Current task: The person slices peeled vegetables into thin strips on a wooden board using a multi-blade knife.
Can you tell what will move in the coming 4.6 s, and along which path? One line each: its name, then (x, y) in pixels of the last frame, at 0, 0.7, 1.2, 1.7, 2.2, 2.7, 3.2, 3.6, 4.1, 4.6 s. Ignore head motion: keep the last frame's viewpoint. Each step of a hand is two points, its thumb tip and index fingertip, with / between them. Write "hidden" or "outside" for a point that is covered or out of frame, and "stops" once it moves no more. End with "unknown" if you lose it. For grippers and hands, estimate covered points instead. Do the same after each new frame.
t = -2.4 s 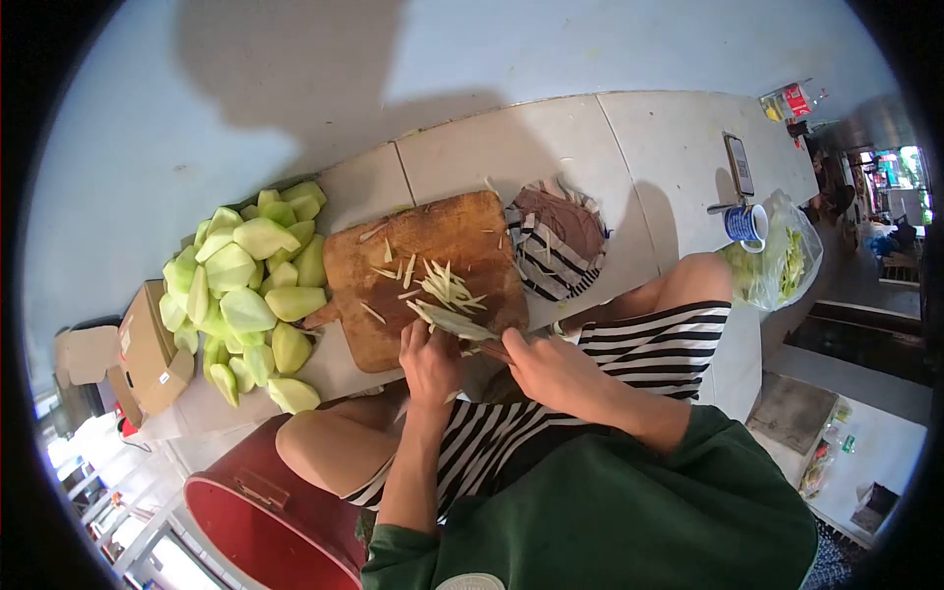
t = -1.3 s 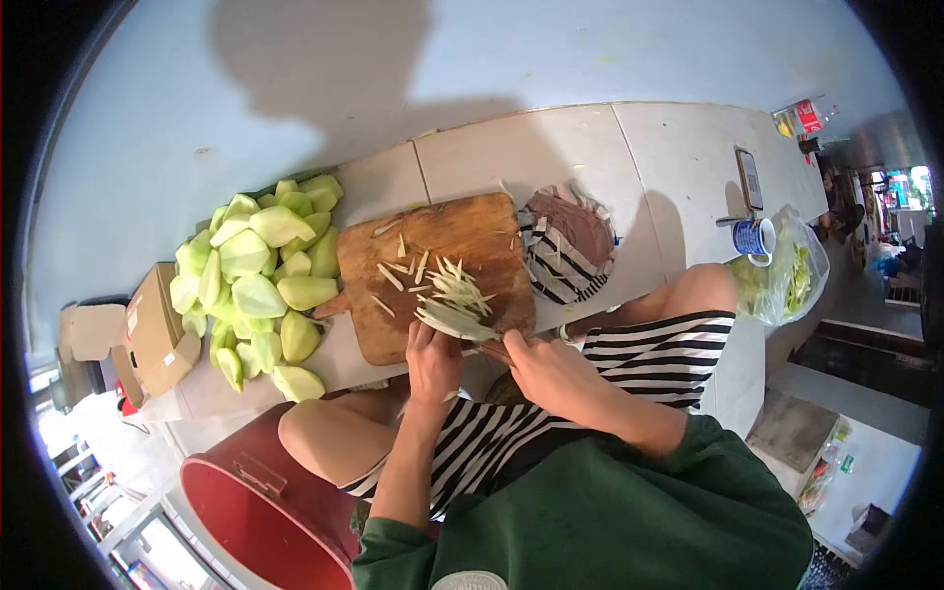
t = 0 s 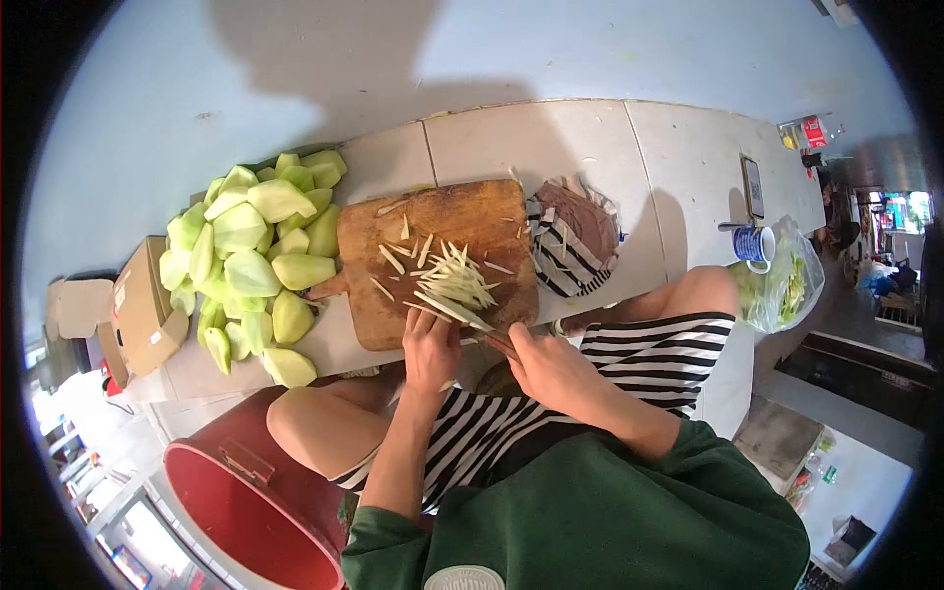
multi-blade knife with wooden handle: (465, 316) (460, 320) (457, 311) (458, 315) (457, 318) (460, 323) (445, 315) (445, 318) (444, 317) (451, 321)
left hand: (451, 321)/(456, 304) (447, 326)/(451, 306) (446, 330)/(450, 312) (447, 335)/(451, 320) (448, 332)/(450, 315) (445, 327)/(446, 317) (444, 327)/(443, 319) stops
right hand: (510, 358)/(518, 340) (506, 361)/(516, 346) (498, 353)/(507, 340) (498, 358)/(509, 345) (495, 361)/(507, 350) (494, 365)/(506, 350) (485, 358)/(498, 345) (484, 362)/(497, 347) (479, 358)/(491, 346) (488, 364)/(503, 350)

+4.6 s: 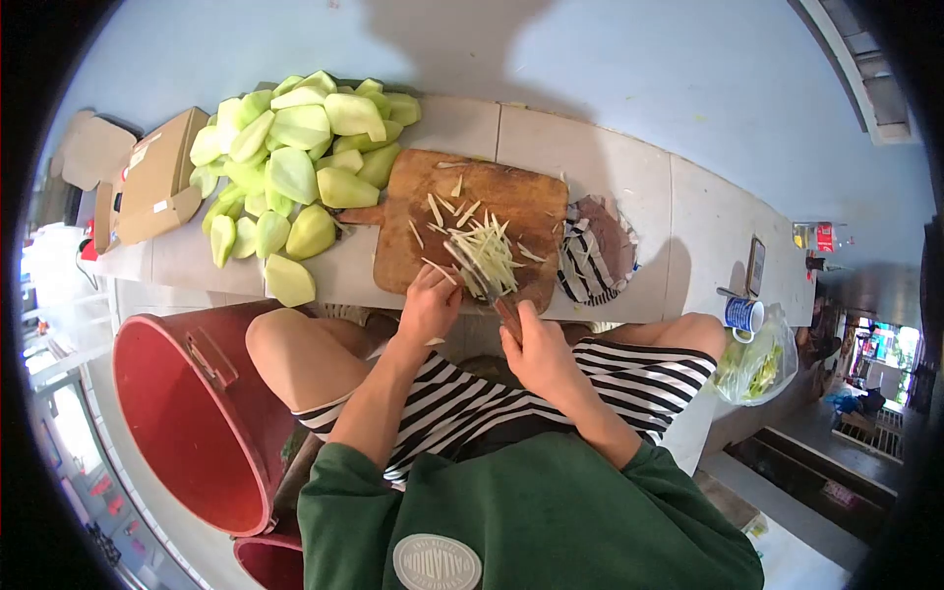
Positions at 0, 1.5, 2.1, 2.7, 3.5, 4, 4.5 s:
multi-blade knife with wooden handle: (481, 279) (536, 263) (542, 272) (570, 261) (569, 251) (529, 243) (488, 229)
bunch of thin vegetable strips: (487, 254) (487, 254) (487, 254) (487, 254) (492, 254) (490, 250) (473, 241)
left hand: (455, 290)/(462, 280) (473, 292)/(527, 265) (454, 259)/(477, 192) (443, 214)/(445, 191) (488, 230)/(454, 187) (479, 233)/(453, 191) (491, 241)/(466, 198)
right hand: (502, 329)/(520, 321) (555, 317)/(557, 288) (574, 324)/(582, 301) (584, 295)/(578, 300) (587, 273)/(578, 288) (543, 267)/(538, 285) (503, 255)/(499, 270)

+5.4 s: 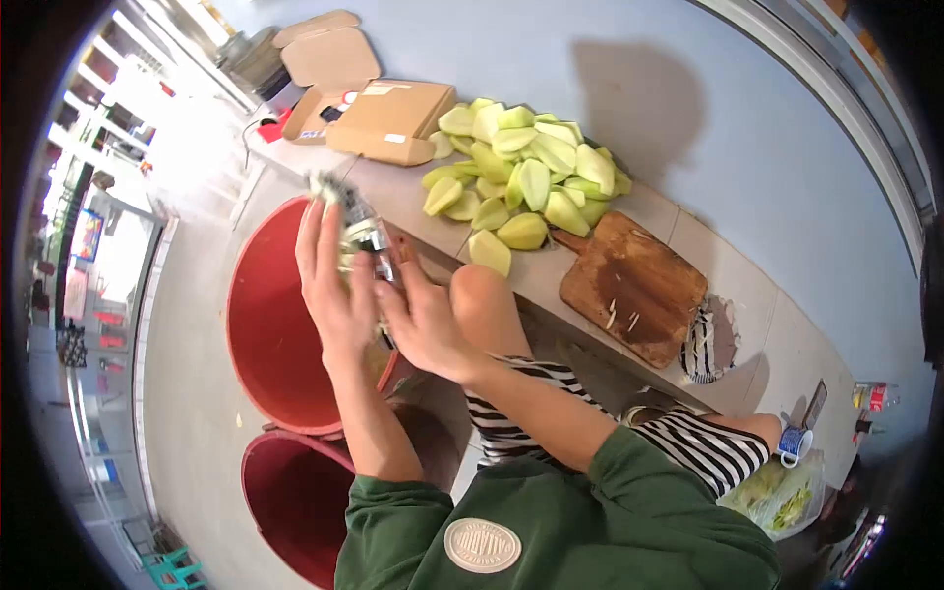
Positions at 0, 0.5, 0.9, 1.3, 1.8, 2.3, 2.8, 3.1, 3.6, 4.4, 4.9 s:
multi-blade knife with wooden handle: (363, 230) (462, 154) (763, 234) (756, 256) (734, 264) (626, 308) (699, 241) (727, 246) (669, 310) (668, 315) (675, 319)
peeled green vegetable piece: (565, 214) (565, 214) (565, 214) (565, 214) (565, 214) (571, 220) (577, 202) (617, 275) (641, 292) (649, 303) (648, 302)
left hand: (358, 249)/(333, 211) (288, 304)/(293, 299) (306, 287)/(308, 280) (501, 221)/(501, 214) (571, 240)/(577, 216) (558, 225)/(579, 203) (586, 218)/(580, 196) (617, 258)/(616, 257) (652, 302)/(632, 285) (655, 327)/(651, 296) (651, 328)/(644, 292)
right hand: (384, 277)/(396, 269) (507, 182)/(481, 214) (752, 276)/(733, 276) (736, 292)/(735, 297) (722, 297)/(722, 310) (650, 331)/(654, 336) (708, 250)/(711, 258) (722, 275)/(726, 280) (667, 341)/(676, 343) (666, 345)/(675, 351) (678, 358)/(688, 363)

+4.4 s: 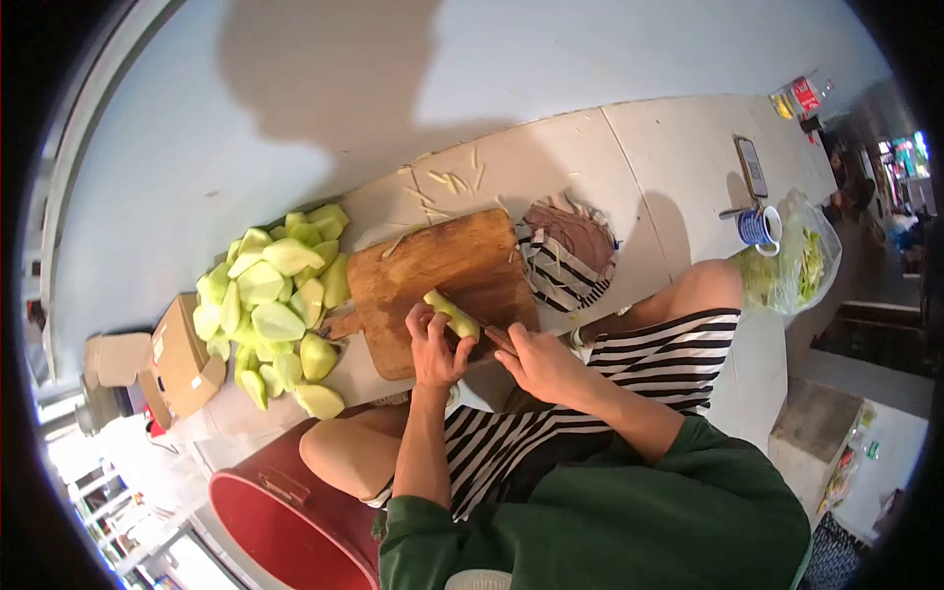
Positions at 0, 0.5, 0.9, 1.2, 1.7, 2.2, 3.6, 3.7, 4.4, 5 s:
multi-blade knife with wooden handle: (475, 320) (477, 333) (454, 308) (470, 332) (455, 310) (472, 334) (468, 317) (466, 317) (460, 314) (462, 326)
right hand: (499, 355)/(518, 342) (512, 378)/(533, 363) (485, 346)/(505, 335) (506, 372)/(528, 360) (486, 345)/(502, 334) (507, 373)/(526, 360) (493, 351)/(507, 337) (494, 355)/(509, 340) (493, 352)/(496, 323) (497, 371)/(512, 356)

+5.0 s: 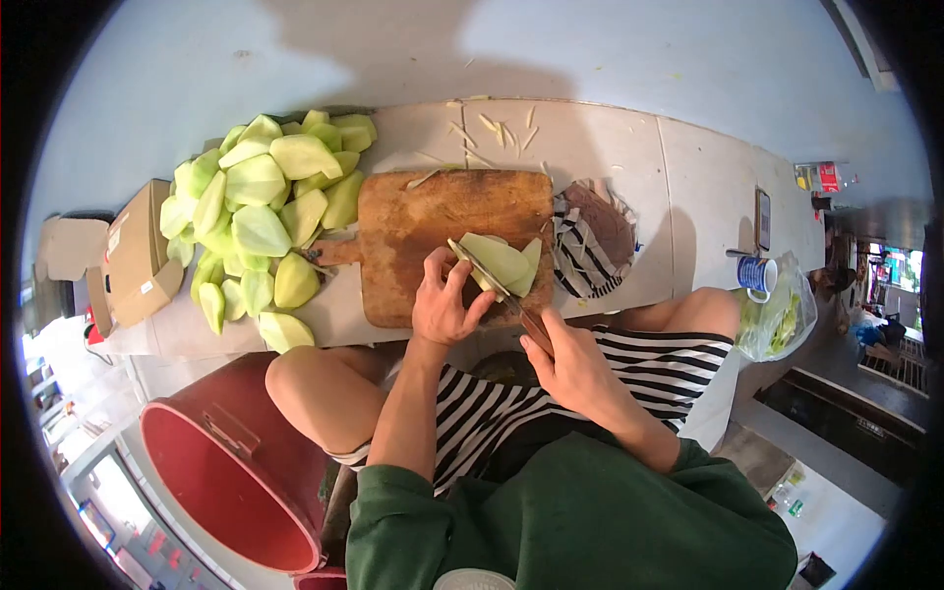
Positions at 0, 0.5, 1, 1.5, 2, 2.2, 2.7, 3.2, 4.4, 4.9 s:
multi-blade knife with wooden handle: (496, 285) (488, 269) (474, 264) (479, 259) (556, 275) (583, 282) (596, 275) stops
peeled green vegetable piece: (476, 271) (474, 264) (473, 265) (487, 240) (484, 251) (486, 250) (486, 247) (499, 248) (521, 272) (505, 257)
left hand: (495, 293)/(467, 258) (496, 291)/(469, 259) (493, 290)/(466, 253) (493, 286)/(465, 256) (471, 267)/(456, 256) (469, 258)/(448, 248) (472, 252)/(442, 240) (500, 222)/(470, 196) (525, 311)/(555, 258) (522, 270)/(510, 235)
right hand: (525, 342)/(542, 329) (513, 327)/(530, 312) (495, 312)/(511, 296) (505, 305)/(521, 293) (572, 319)/(583, 309) (595, 323)/(601, 316) (604, 320)/(611, 316) (606, 324)/(613, 315) (596, 325)/(604, 316) (598, 323)/(606, 314)

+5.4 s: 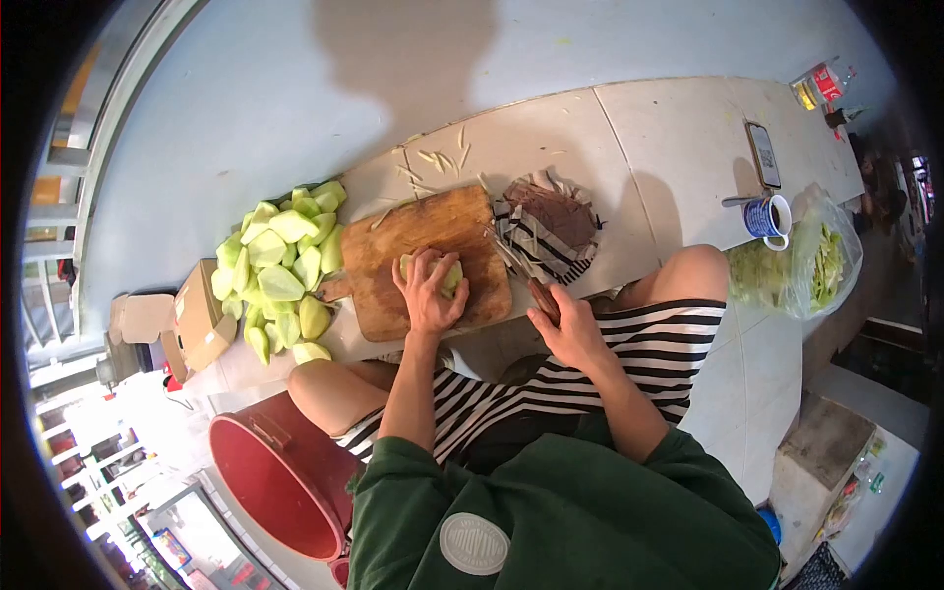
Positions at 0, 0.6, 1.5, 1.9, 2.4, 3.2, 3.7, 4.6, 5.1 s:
multi-blade knife with wooden handle: (521, 268) (514, 273) (496, 284) (499, 280) (497, 279) (463, 292) (457, 297) (455, 296) (425, 289)
peeled green vegetable piece: (438, 274) (410, 282) (422, 292) (432, 288) (442, 296) (425, 292) stops
left hand: (466, 282)/(453, 257) (447, 295)/(446, 279) (443, 293)/(418, 273) (462, 288)/(429, 273) (461, 302)/(455, 290) (423, 319)/(410, 297) (433, 323)/(422, 296) (438, 313)/(425, 291) (440, 311)/(430, 286)
right hand: (530, 312)/(544, 301) (525, 314)/(538, 303) (511, 322)/(524, 311) (514, 320)/(524, 304) (514, 319)/(524, 304) (484, 326)/(501, 315) (483, 333)/(501, 324) (482, 333)/(500, 323) (457, 324)/(473, 310)

